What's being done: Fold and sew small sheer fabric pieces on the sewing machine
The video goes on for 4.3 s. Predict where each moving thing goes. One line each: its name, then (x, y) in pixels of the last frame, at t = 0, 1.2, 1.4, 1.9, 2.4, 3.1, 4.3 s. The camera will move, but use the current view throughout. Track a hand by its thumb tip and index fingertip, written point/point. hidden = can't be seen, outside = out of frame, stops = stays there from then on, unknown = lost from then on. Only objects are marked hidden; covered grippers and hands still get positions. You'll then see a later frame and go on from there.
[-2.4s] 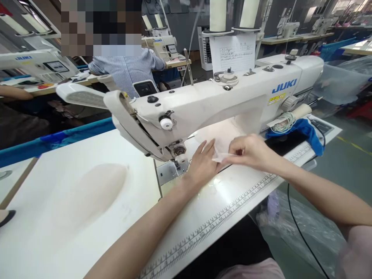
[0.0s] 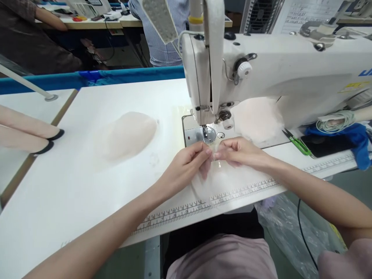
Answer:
sheer pale pink fabric piece: (216, 174) (206, 166) (208, 165) (207, 167) (210, 169) (211, 161) (209, 151)
left hand: (213, 149)/(209, 164) (199, 154)/(205, 154) (200, 153)/(204, 155) (202, 154)/(202, 156) (203, 159)/(206, 159) (203, 156)/(207, 153) (209, 155)/(209, 142)
right hand: (211, 157)/(221, 161) (211, 152)/(206, 152) (211, 151)/(206, 152) (212, 154)/(204, 152) (213, 165)/(214, 166) (208, 144)/(208, 148) (215, 140)/(210, 136)

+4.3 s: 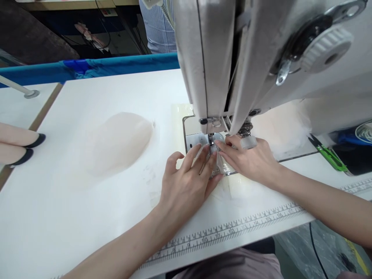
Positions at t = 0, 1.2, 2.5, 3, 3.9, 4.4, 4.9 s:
sheer pale pink fabric piece: (217, 164) (220, 172) (215, 163) (216, 161) (219, 149) (215, 160) (215, 156)
left hand: (217, 171)/(217, 154) (206, 184)/(209, 183) (211, 183)/(222, 171) (209, 171)/(218, 161) (212, 148)/(215, 152) (209, 169)/(218, 162) (208, 162)/(217, 155)
right hand: (224, 150)/(218, 144) (238, 176)/(240, 182) (230, 167)/(228, 174) (228, 158)/(225, 162) (224, 142)/(221, 142) (227, 158)/(220, 164) (227, 152)/(220, 157)

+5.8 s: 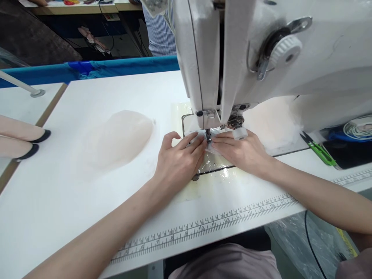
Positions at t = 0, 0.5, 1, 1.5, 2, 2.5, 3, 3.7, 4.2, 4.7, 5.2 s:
sheer pale pink fabric piece: (210, 146) (210, 145) (209, 143) (210, 151) (213, 151) (213, 149) (213, 149) (212, 154) (213, 154) (212, 153) (211, 150)
left hand: (204, 148)/(209, 144) (203, 147)/(209, 142) (207, 149)/(206, 136) (203, 150)/(207, 148) (211, 162)/(213, 149) (213, 164)/(215, 148) (214, 170)/(215, 149) (208, 169)/(214, 154) (207, 170)/(211, 156) (206, 167)/(211, 153) (204, 164)/(211, 153)
right hand: (221, 144)/(217, 148) (220, 143)/(216, 145) (225, 141)/(216, 143) (222, 156)/(215, 157) (224, 146)/(219, 146) (223, 146)/(217, 147) (224, 148)/(216, 148) (224, 157)/(220, 163) (224, 160)/(224, 168) (225, 156)/(223, 164) (223, 154)/(217, 158)

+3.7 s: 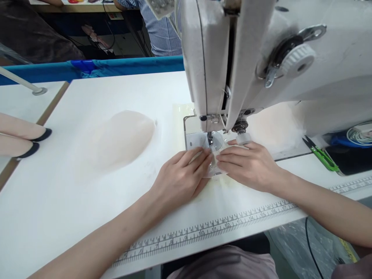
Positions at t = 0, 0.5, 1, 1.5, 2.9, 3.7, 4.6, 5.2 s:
sheer pale pink fabric piece: (214, 157) (214, 157) (214, 155) (213, 153) (211, 148) (200, 160) (215, 189) (220, 187)
left hand: (209, 172)/(216, 157) (208, 173)/(212, 159) (207, 170)/(212, 156) (205, 167)/(212, 156) (209, 162)/(211, 149) (222, 190)/(221, 177) (210, 169)/(209, 171) (213, 170)/(206, 163)
right hand: (226, 160)/(221, 166) (226, 163)/(225, 172) (226, 160)/(224, 167) (224, 158)/(218, 161) (227, 150)/(216, 147) (223, 159)/(210, 158) (220, 174)/(209, 173) (213, 169)/(218, 169)

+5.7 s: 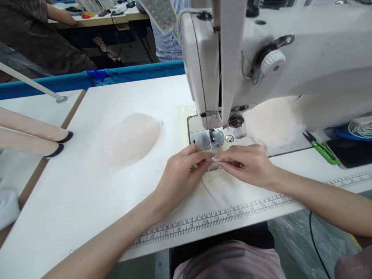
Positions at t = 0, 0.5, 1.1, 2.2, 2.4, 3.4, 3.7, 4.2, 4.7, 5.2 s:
sheer pale pink fabric piece: (217, 180) (219, 177) (218, 177) (215, 177) (215, 177) (219, 186) (227, 195) (225, 170) (221, 162) (219, 155)
left hand: (210, 160)/(215, 158) (208, 159)/(215, 159) (208, 160)/(214, 159) (206, 161)/(214, 157) (207, 161)/(213, 159) (211, 166)/(216, 165) (220, 179)/(220, 185) (213, 165)/(219, 163) (219, 167)/(221, 156) (221, 167)/(221, 151)
right hand: (221, 160)/(219, 165) (221, 160)/(215, 156) (221, 161)/(217, 157) (222, 162)/(216, 158) (223, 162)/(216, 159) (227, 171)/(221, 172) (222, 177)/(225, 180) (220, 150)/(219, 154) (224, 148)/(221, 145) (221, 146)/(217, 136)

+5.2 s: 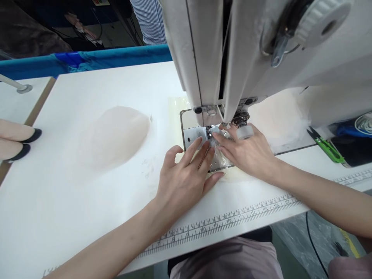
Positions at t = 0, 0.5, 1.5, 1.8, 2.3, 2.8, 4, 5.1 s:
sheer pale pink fabric piece: (217, 156) (217, 155) (218, 160) (220, 150) (218, 146) (215, 154) (213, 149) (211, 143)
left hand: (220, 169)/(219, 151) (219, 167)/(219, 150) (213, 171)/(218, 149) (211, 146)/(217, 149) (211, 141)/(215, 149) (209, 165)/(219, 155) (209, 165)/(217, 151) (209, 159)/(212, 143)
right hand: (220, 145)/(215, 134) (221, 144)/(216, 133) (230, 163)/(231, 168) (228, 147)/(224, 147) (221, 144)/(219, 141) (229, 154)/(220, 156) (230, 149)/(214, 145) (230, 142)/(217, 137)

